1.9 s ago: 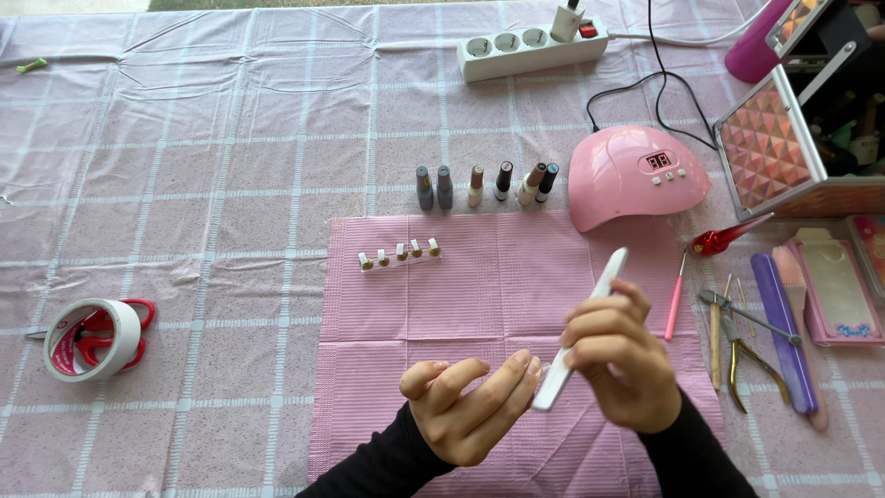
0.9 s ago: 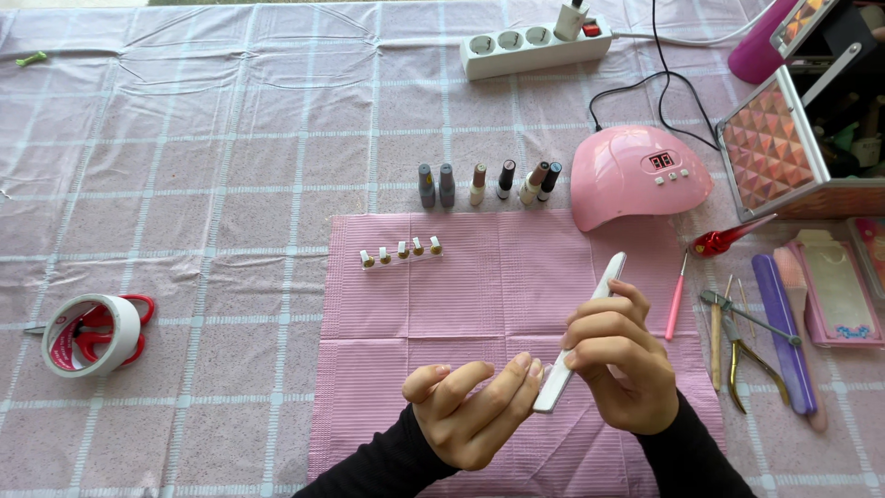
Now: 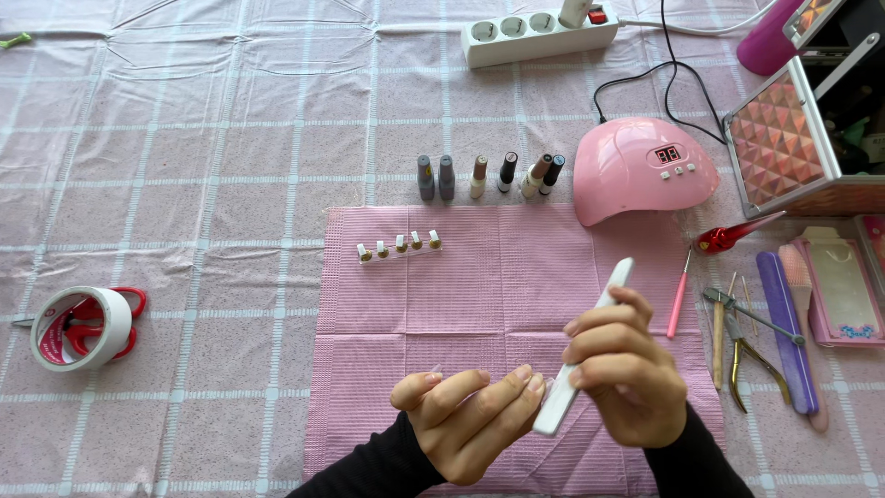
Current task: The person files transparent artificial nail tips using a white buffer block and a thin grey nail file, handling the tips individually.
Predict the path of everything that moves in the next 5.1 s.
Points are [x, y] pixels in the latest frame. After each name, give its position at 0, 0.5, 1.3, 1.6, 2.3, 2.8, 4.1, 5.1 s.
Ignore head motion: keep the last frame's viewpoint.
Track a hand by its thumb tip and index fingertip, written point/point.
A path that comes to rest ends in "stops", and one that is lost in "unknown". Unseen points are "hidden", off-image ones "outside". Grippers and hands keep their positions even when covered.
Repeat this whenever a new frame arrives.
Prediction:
grey-white nail file: [584, 346] [576, 358] [577, 349] [615, 350] [619, 380] [632, 381] [622, 353] [598, 326]
clear artificial nail tip: [549, 382] [553, 383] [554, 380] [558, 396] [556, 388] [558, 379] [553, 356] [534, 341]
left hand: [532, 395]/[539, 386] [537, 397]/[543, 385] [539, 391]/[545, 383] [535, 404]/[549, 398] [545, 378]/[545, 381] [541, 365]/[538, 368] [553, 355]/[543, 358] [536, 337]/[525, 346]
right hand: [577, 375]/[575, 383] [573, 381]/[567, 393] [570, 374]/[565, 386] [631, 351]/[599, 334] [554, 390]/[555, 378] [576, 373]/[572, 367] [562, 393]/[570, 327] [577, 326]/[555, 321]

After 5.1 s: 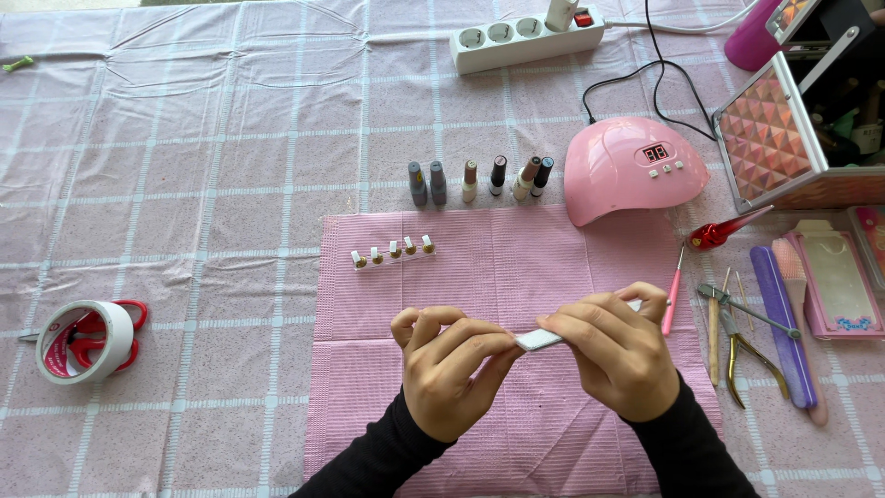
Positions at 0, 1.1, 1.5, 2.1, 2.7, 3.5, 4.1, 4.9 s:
grey-white nail file: [584, 325] [580, 329] [567, 331] [585, 327] [581, 326] [581, 326] [581, 324] [591, 324]
clear artificial nail tip: [520, 342] [516, 340] [518, 342] [525, 337] [512, 332] [510, 331] [507, 323] [505, 324]
left hand: [522, 338]/[512, 347] [520, 335]/[506, 347] [521, 338]/[506, 347] [522, 339]/[516, 345] [514, 330]/[507, 339] [517, 330]/[505, 335] [508, 326]/[502, 334] [507, 328]/[498, 334]
right hand: [563, 325]/[542, 321] [569, 324]/[534, 309] [556, 329]/[518, 311] [559, 320]/[539, 298] [552, 325]/[542, 319] [544, 326]/[538, 320] [551, 320]/[541, 317] [558, 324]/[546, 321]

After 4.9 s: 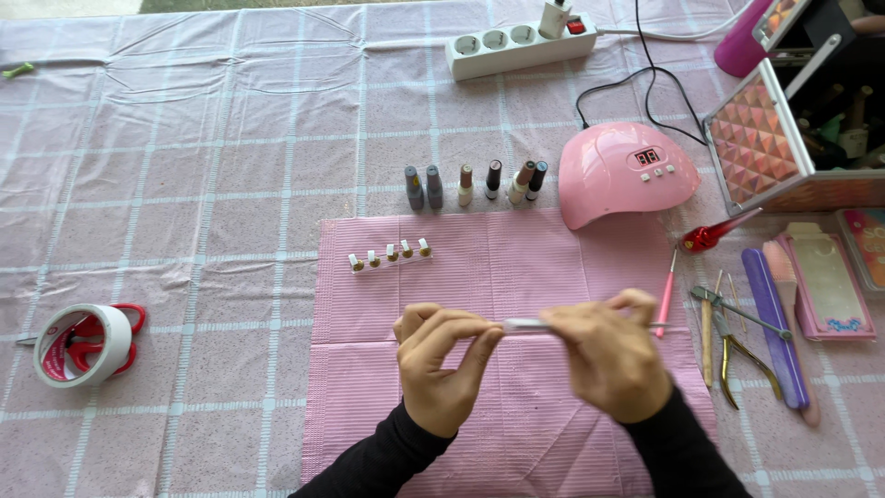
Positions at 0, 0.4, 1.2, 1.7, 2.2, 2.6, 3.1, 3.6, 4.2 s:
grey-white nail file: [585, 325] [590, 326] [579, 330] [566, 340] [561, 341] [572, 340] stops
clear artificial nail tip: [501, 325] [507, 341] [529, 355] [515, 347] [510, 342] [504, 333] [504, 330] [504, 332] [497, 325]
left hand: [502, 329]/[494, 335] [505, 346]/[499, 347] [524, 355]/[519, 357] [519, 341]/[506, 346] [515, 339]/[505, 341] [509, 333]/[499, 339] [507, 330]/[497, 335] [512, 329]/[500, 338] [501, 327]/[493, 328]
right hand: [553, 325]/[540, 322] [553, 344]/[566, 292] [571, 336]/[555, 299] [543, 339]/[530, 333] [538, 338]/[525, 332] [548, 335]/[535, 327] stops

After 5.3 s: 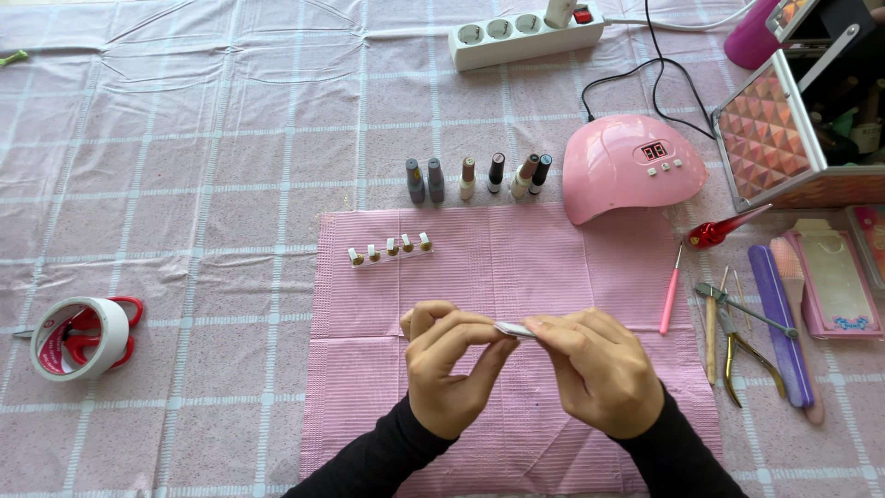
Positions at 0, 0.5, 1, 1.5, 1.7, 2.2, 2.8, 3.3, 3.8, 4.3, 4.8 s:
grey-white nail file: [570, 340] [572, 339] [588, 334] [590, 337] [586, 345] [596, 320] [609, 369] [591, 333] [582, 333] stops
clear artificial nail tip: [509, 335] [507, 334] [523, 332] [537, 343] [538, 344] [531, 338] [538, 348] [505, 314] [453, 286] [406, 386] [408, 385]
left hand: [517, 335]/[509, 341] [513, 334]/[503, 342] [513, 336]/[509, 339] [539, 354]/[532, 352] [545, 358]/[534, 359] [528, 351]/[532, 366] [532, 357]/[533, 365] [505, 324]/[500, 332] [452, 297]/[449, 302] [408, 392]/[403, 402] [411, 397]/[394, 408]
right hand: [544, 337]/[530, 323] [549, 332]/[531, 320] [541, 343]/[545, 331] [546, 345]/[547, 345] [547, 339]/[547, 344] [583, 314]/[578, 311] [546, 365]/[546, 342] [537, 343]/[546, 318] [584, 327]/[587, 294] [632, 399]/[633, 374] [634, 411]/[634, 388]

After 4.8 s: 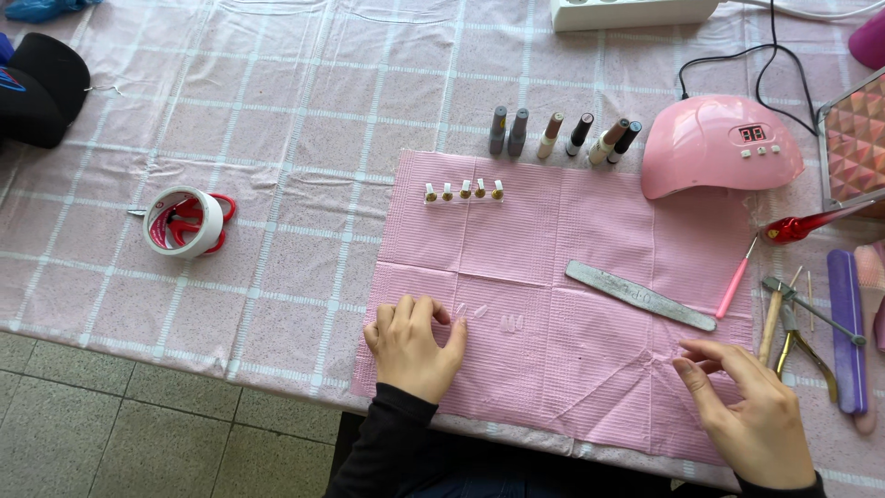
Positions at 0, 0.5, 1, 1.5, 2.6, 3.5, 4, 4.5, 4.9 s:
clear artificial nail tip: [503, 324] [503, 324] hidden hidden hidden hidden [509, 319] [490, 315] [475, 310]
left hand: [462, 320]/[444, 328] [455, 322]/[456, 298] [457, 317]/[454, 304] [456, 324]/[455, 305] [456, 316]/[455, 304] [457, 321]/[454, 301] [443, 327]/[439, 302] [437, 315]/[435, 299] [435, 313]/[433, 298]
right hand: [677, 368]/[680, 349] [666, 360]/[668, 343] [489, 331]/[496, 311] [470, 316]/[477, 304] [467, 316]/[471, 302] [471, 318]/[478, 302] [506, 333]/[513, 304] [488, 324]/[497, 309] [473, 316]/[481, 304]

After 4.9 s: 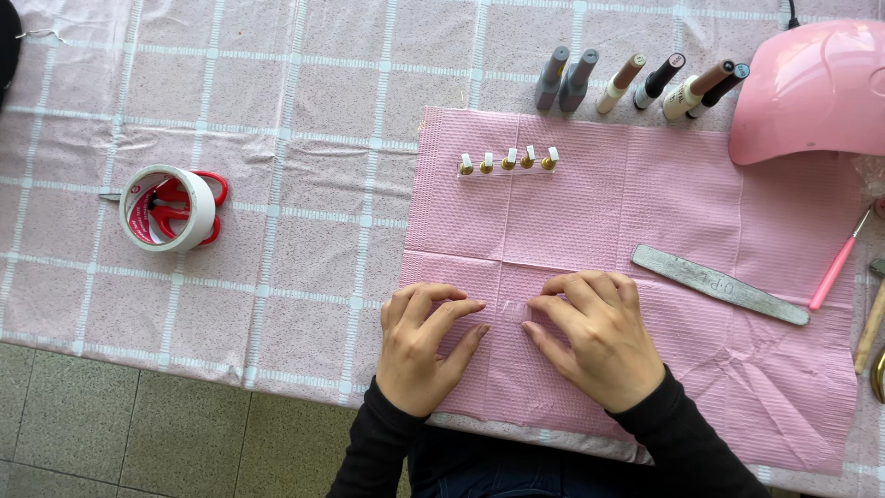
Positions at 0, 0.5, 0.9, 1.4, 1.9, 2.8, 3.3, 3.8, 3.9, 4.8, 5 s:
clear artificial nail tip: hidden hidden [572, 318] [545, 318] [537, 313] stops
clear artificial nail tip: hidden hidden hidden hidden hidden hidden [579, 318] [549, 315] stops
right hand: [527, 322]/[535, 306] [529, 326]/[536, 301] [568, 333]/[572, 306] [546, 330]/[555, 310] [539, 324]/[544, 306] [549, 333]/[556, 304] [578, 334]/[584, 314] [550, 325]/[557, 312] stops

